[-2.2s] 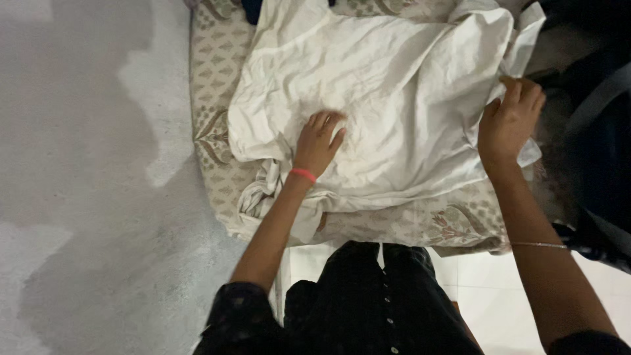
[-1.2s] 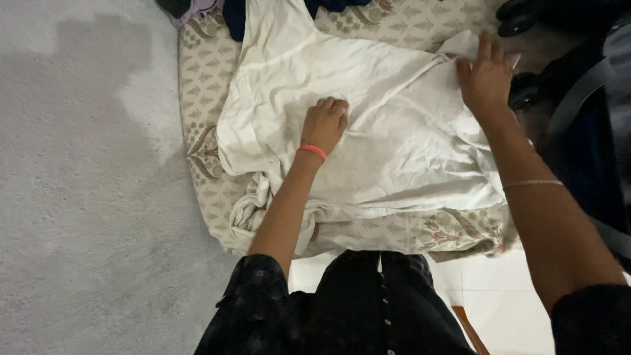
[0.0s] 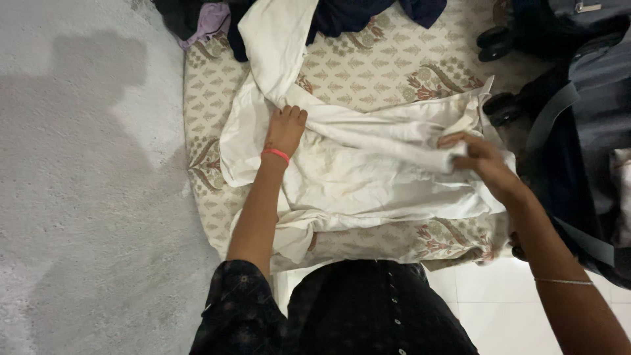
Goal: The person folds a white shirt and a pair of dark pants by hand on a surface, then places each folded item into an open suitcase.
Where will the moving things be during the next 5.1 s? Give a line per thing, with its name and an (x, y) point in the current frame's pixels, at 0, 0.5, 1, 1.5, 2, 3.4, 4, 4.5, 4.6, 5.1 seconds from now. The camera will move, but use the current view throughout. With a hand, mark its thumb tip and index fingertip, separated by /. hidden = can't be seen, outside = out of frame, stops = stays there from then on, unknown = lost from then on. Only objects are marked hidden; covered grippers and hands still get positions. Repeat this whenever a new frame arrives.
white collared shirt: (355, 163) (357, 162) (355, 151) (355, 110) (345, 116) (280, 111) (315, 129) (317, 152) (322, 149) (337, 142)
left hand: (297, 124)/(302, 113) (295, 119)/(298, 110) (294, 87)/(292, 83) (288, 25)/(283, 20) (238, 56)/(234, 43) (172, 145)/(162, 147) (260, 201)/(256, 196) (249, 244)/(246, 238) (259, 224)/(261, 218) (249, 196)/(258, 192)
right hand: (454, 165)/(444, 149) (479, 133)/(470, 126) (480, 98)/(466, 80) outside (449, 0)/outside (178, 86)/(150, 66) (271, 204)/(260, 191) (269, 243)/(269, 231) (275, 243)/(276, 228) (277, 243)/(278, 228)

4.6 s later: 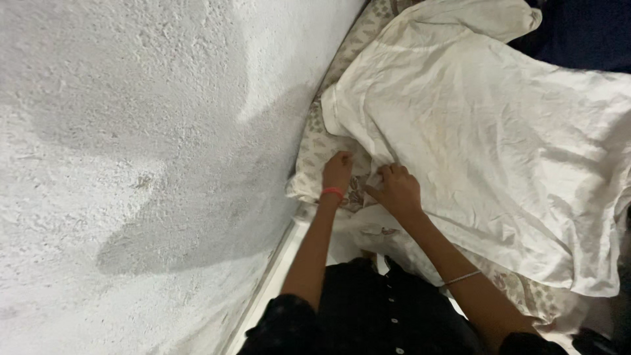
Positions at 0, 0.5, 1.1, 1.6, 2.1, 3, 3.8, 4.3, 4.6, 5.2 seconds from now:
white collared shirt: (478, 148) (490, 153) (473, 152) (489, 159) (496, 181) (500, 165) (504, 148) (507, 162) (501, 179) (481, 186)
left hand: (349, 160)/(350, 156) (358, 131)/(363, 134) (336, 145)/(319, 139) (375, 159)/(369, 141) (501, 274)/(529, 257) (530, 206)/(550, 183) (537, 133)/(556, 108) (525, 63)/(530, 62) (483, 136)/(505, 138) (467, 169)/(485, 166)
right hand: (370, 187)/(380, 176) (368, 188)/(379, 177) (338, 219)/(340, 206) (535, 269)/(544, 256) (626, 308)/outside outside outside outside outside (611, 235)/(608, 226)

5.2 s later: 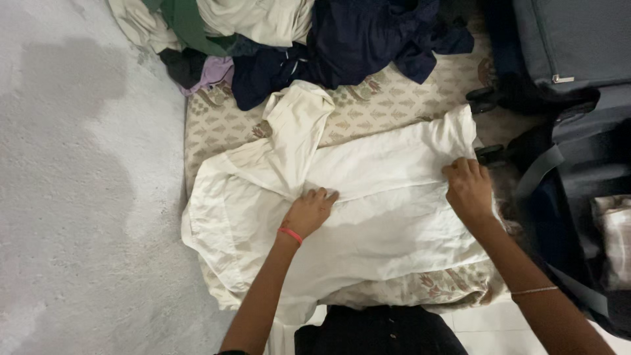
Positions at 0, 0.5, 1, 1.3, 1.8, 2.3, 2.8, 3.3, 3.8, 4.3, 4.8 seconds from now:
white collared shirt: (340, 212) (338, 209) (333, 204) (327, 210) (339, 211) (334, 225) (347, 219) (337, 212) (338, 220) (350, 217) (334, 232)
left hand: (323, 206)/(333, 192) (368, 173)/(361, 142) (372, 177)/(358, 143) (369, 178)/(356, 144) (290, 201)/(282, 185) (223, 236)/(235, 222) (222, 202)/(220, 199) (208, 184)/(213, 197) (237, 212)/(238, 199) (247, 222)/(249, 214) (242, 232)/(251, 232)
right hand: (454, 175)/(446, 170) (447, 113)/(440, 109) (365, 164)/(372, 128) (416, 143)/(435, 110) (352, 136)/(355, 112) (262, 215)/(259, 211) (274, 198)/(270, 172) (268, 195)/(266, 167) (277, 212)/(275, 190) (273, 249)/(278, 234) (371, 165)/(362, 164)

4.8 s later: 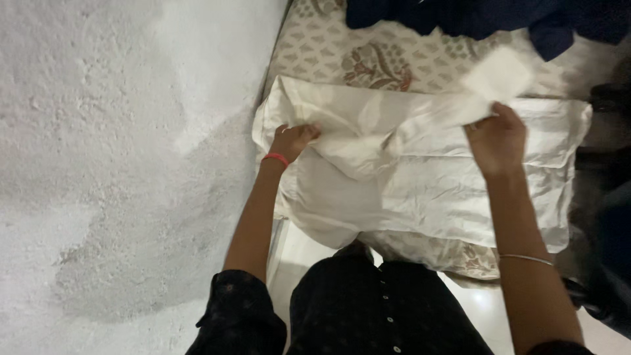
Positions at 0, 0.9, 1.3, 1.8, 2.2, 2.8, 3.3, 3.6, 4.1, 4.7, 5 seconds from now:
white collared shirt: (414, 163) (411, 156) (413, 152) (420, 151) (424, 147) (431, 153) (418, 137) (416, 131) (420, 134) (409, 129) (407, 137)
left hand: (315, 128)/(316, 135) (341, 88)/(334, 82) (324, 86)/(316, 81) (315, 83)/(302, 62) (418, 194)/(422, 172) (376, 208)/(391, 195) (373, 173)/(378, 165) (369, 135)/(371, 128) (411, 156)/(416, 136) (429, 184)/(440, 156) (425, 174)/(431, 146)
right hand: (498, 106)/(491, 101) (546, 142)/(568, 109) (473, 118)/(492, 91) (356, 152)/(367, 113) (494, 202)/(511, 177) (551, 242)/(539, 224) (555, 187)/(548, 181) (569, 149)/(559, 142) (584, 172)/(593, 163) (572, 175)/(577, 171) (476, 163)/(497, 134)

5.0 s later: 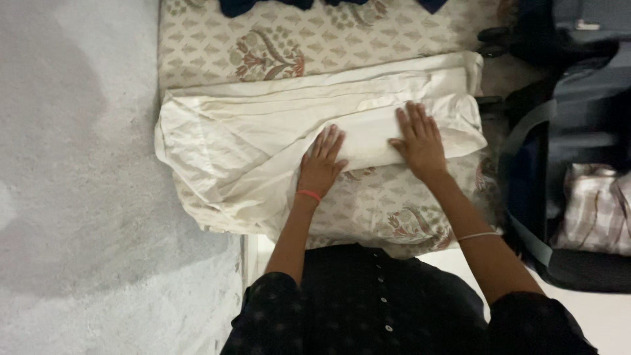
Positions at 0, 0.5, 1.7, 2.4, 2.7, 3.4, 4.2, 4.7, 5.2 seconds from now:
white collared shirt: (315, 133) (319, 125) (285, 135) (313, 126) (305, 115) (308, 123) (327, 123) (328, 115) (334, 118)
left hand: (345, 165)/(342, 135) (287, 165)/(290, 149) (191, 144)/(199, 138) (210, 167)/(206, 163) (201, 161)/(187, 151) (261, 158)/(267, 156) (249, 142)/(266, 149) (255, 159)/(255, 161) (248, 156)/(252, 150)
right hand: (389, 141)/(400, 106) (317, 168)/(314, 138) (234, 139)/(230, 140) (263, 167)/(255, 140) (261, 147)/(254, 130) (289, 22)/(283, 13) (339, 97)/(354, 78) (452, 78)/(454, 78) (451, 106)/(465, 95)

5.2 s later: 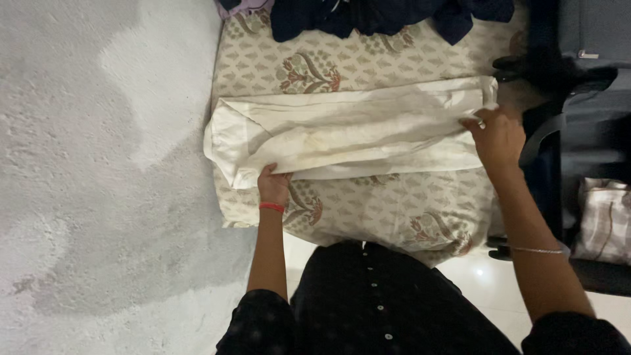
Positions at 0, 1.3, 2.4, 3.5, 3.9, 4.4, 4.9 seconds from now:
white collared shirt: (355, 133) (343, 133) (356, 140) (382, 119) (431, 111) (436, 119) (427, 121)
left hand: (273, 165)/(277, 160) (247, 176)/(261, 181) (323, 153)/(318, 131) (325, 114)/(323, 90) (367, 119)/(350, 104) (371, 133)/(357, 114) (364, 137)/(349, 120)
right hand: (464, 126)/(477, 117) (308, 113)/(311, 106) (399, 152)/(419, 127) (341, 103)/(330, 92) (465, 94)/(449, 80) (474, 108)/(459, 95) (493, 129)/(476, 120)

